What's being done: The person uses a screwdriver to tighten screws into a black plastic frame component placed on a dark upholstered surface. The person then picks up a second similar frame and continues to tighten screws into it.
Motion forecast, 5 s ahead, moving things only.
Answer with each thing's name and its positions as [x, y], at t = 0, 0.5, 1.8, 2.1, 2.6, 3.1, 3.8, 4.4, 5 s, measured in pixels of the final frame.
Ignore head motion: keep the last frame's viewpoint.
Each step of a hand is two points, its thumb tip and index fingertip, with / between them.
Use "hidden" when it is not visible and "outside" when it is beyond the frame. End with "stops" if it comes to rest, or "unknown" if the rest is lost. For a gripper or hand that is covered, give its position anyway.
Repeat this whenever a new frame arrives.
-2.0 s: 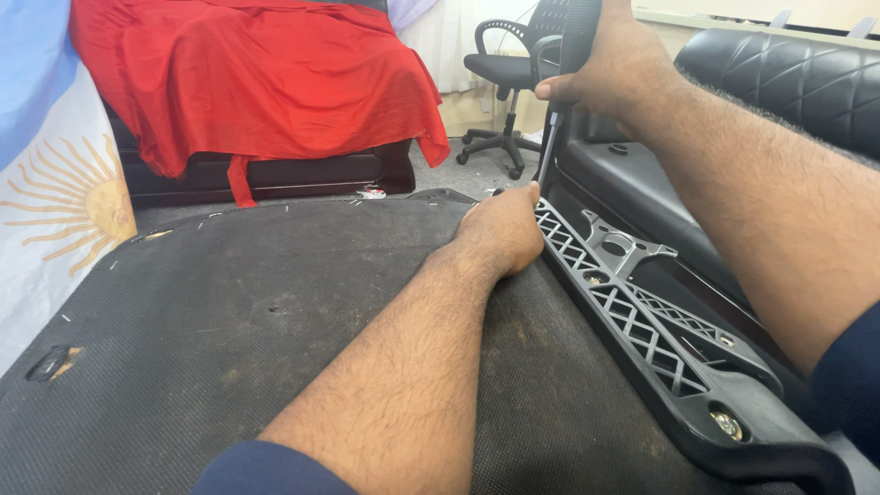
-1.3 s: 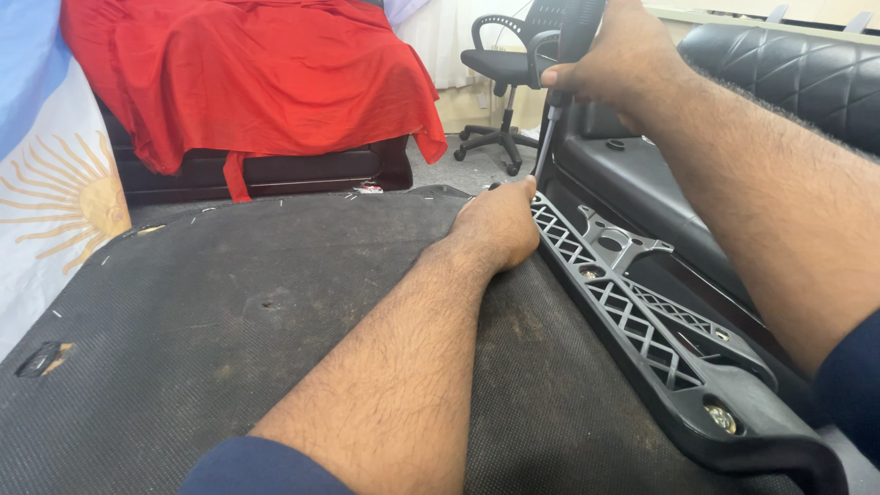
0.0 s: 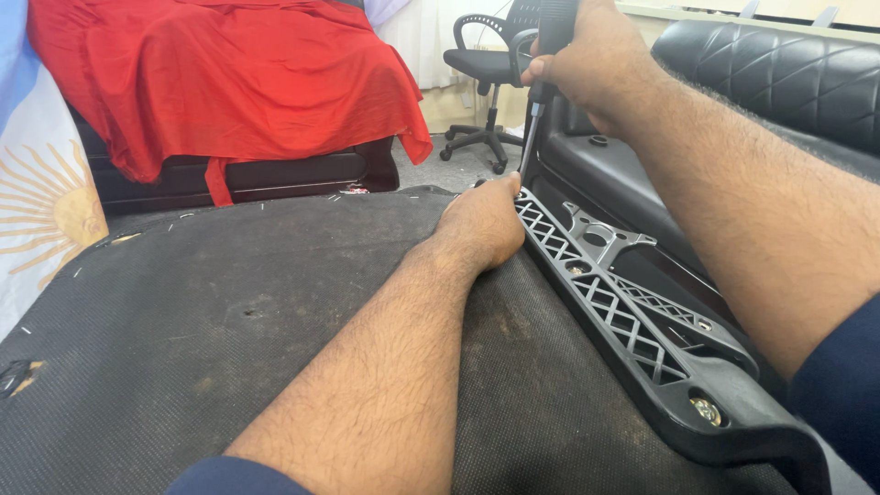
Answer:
right hand: [533, 75]/[543, 41] [534, 68]/[534, 42] [540, 68]/[534, 51] [522, 85]/[553, 54] [542, 72]/[543, 41] [537, 72]/[553, 33] [521, 74]/[558, 9] [523, 76]/[558, 42] [525, 83]/[543, 59]

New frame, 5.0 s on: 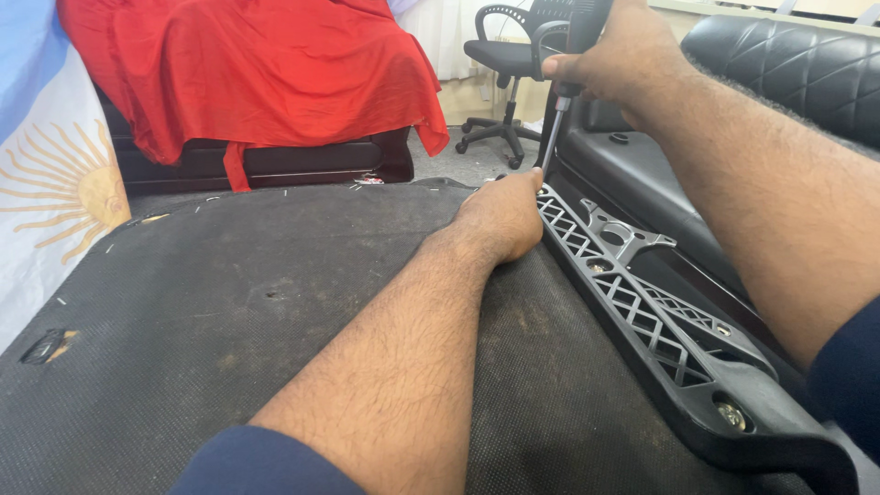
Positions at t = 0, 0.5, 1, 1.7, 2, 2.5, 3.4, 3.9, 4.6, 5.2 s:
right hand: [552, 73]/[571, 50] [557, 77]/[572, 36] [575, 74]/outside [559, 71]/outside [556, 69]/[564, 14] [553, 75]/[564, 43] [580, 8]/[577, 34] [569, 31]/[569, 22] [543, 42]/[554, 34] [541, 69]/[579, 22]

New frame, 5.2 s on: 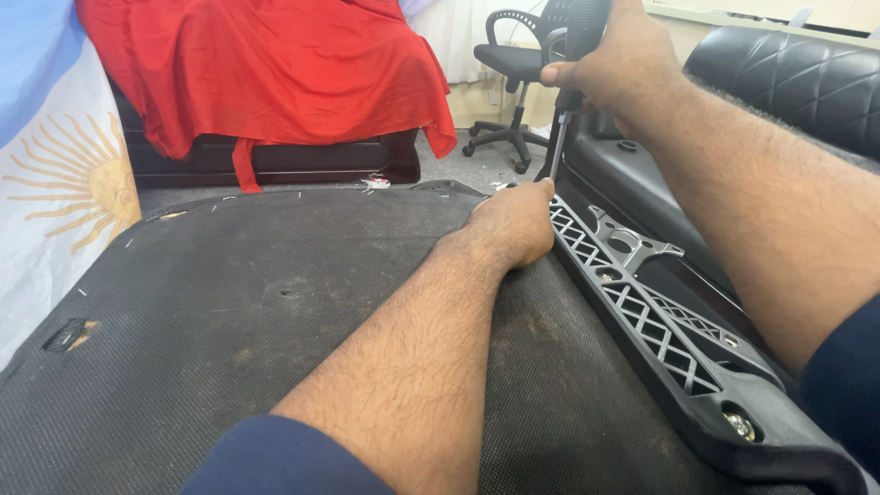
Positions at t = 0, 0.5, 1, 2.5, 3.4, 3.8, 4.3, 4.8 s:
black-handled screwdriver: [571, 87] [579, 92] [581, 86] [581, 89] [577, 90] [583, 87] [586, 95] [582, 94]
right hand: [556, 78]/[595, 34] [574, 29]/[578, 27] [584, 52]/[590, 50] [572, 58]/[595, 71] [574, 40]/[583, 67] [590, 36]/[586, 45] [586, 65]/[606, 73] [587, 59]/[580, 69]

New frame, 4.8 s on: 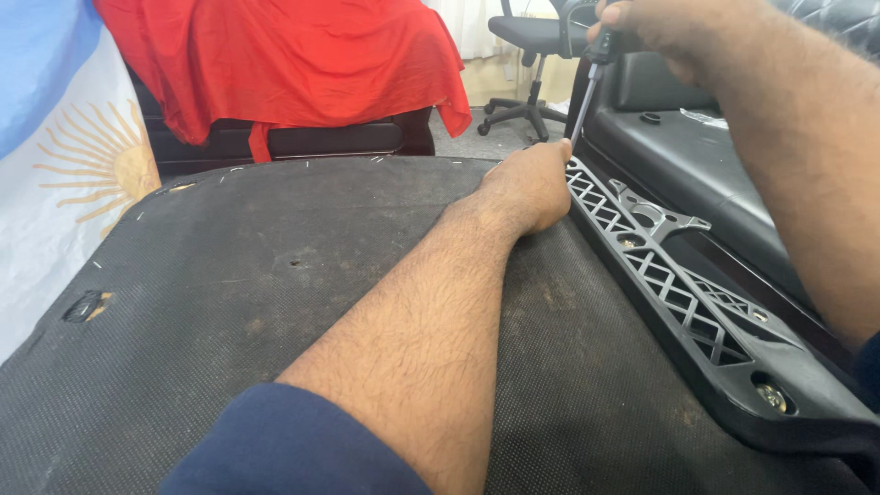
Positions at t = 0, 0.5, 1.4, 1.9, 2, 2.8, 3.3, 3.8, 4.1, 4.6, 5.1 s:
right hand: [608, 12]/[600, 25] [590, 13]/[589, 26] [584, 31]/[612, 45] [597, 27]/[630, 42] [588, 26]/[620, 28] outside/[613, 2] outside [589, 38]/[618, 37] [589, 36]/[604, 40] [604, 42]/[632, 32] [610, 32]/[623, 11]

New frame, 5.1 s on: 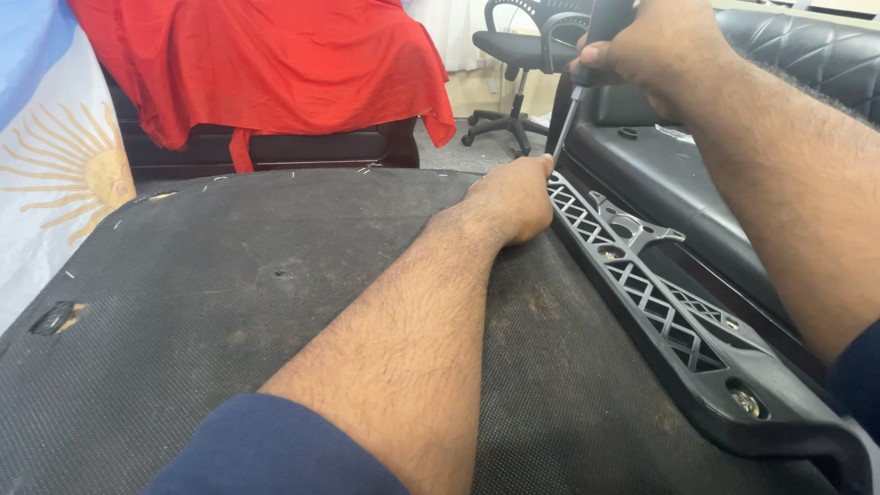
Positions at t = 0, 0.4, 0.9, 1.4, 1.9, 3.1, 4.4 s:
black-handled screwdriver: [586, 69] [583, 67] [582, 69] [589, 70] [588, 66] [679, 225] [599, 245]
black plastic lattice armrest frame: [692, 304] [692, 304] [692, 304] [692, 304] [692, 304] [692, 304] [585, 230]
left hand: [528, 201]/[548, 171] [528, 200]/[549, 160] [539, 207]/[556, 184] [533, 204]/[554, 176] [528, 209]/[551, 176] [533, 205]/[540, 181] [494, 225]/[499, 176]
right hand: [590, 51]/[602, 30] [575, 59]/[593, 49] [575, 65]/[595, 63] [578, 72]/[625, 38] [587, 58]/outside [666, 256]/[679, 238] [583, 276]/[601, 261]

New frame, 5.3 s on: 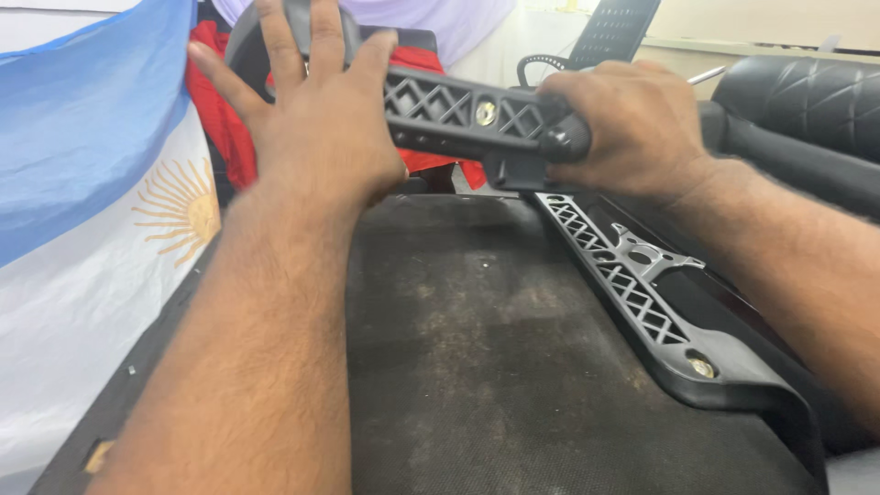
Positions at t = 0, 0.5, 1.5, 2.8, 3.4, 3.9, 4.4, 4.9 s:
black-handled screwdriver: [605, 121] [473, 140] [439, 281] [439, 296] [437, 299] [521, 277] [623, 284] [283, 193]
black plastic lattice armrest frame: [440, 107] [303, 182] [212, 266] [217, 271] [201, 286] [197, 306] [197, 306] hidden
left hand: [375, 147]/[374, 45] [351, 227]/[351, 167] [253, 267]/[216, 250] [269, 278]/[224, 269] [225, 235]/[179, 257] [477, 171]/[485, 186] [603, 180]/[600, 161] [299, 244]/[289, 251]
right hand: [532, 164]/[546, 104] [425, 175]/[401, 112] [386, 316]/[387, 269] [402, 318]/[389, 293] [395, 332]/[387, 288] [469, 309]/[475, 239] [600, 282]/[601, 245] [589, 302]/[594, 242]

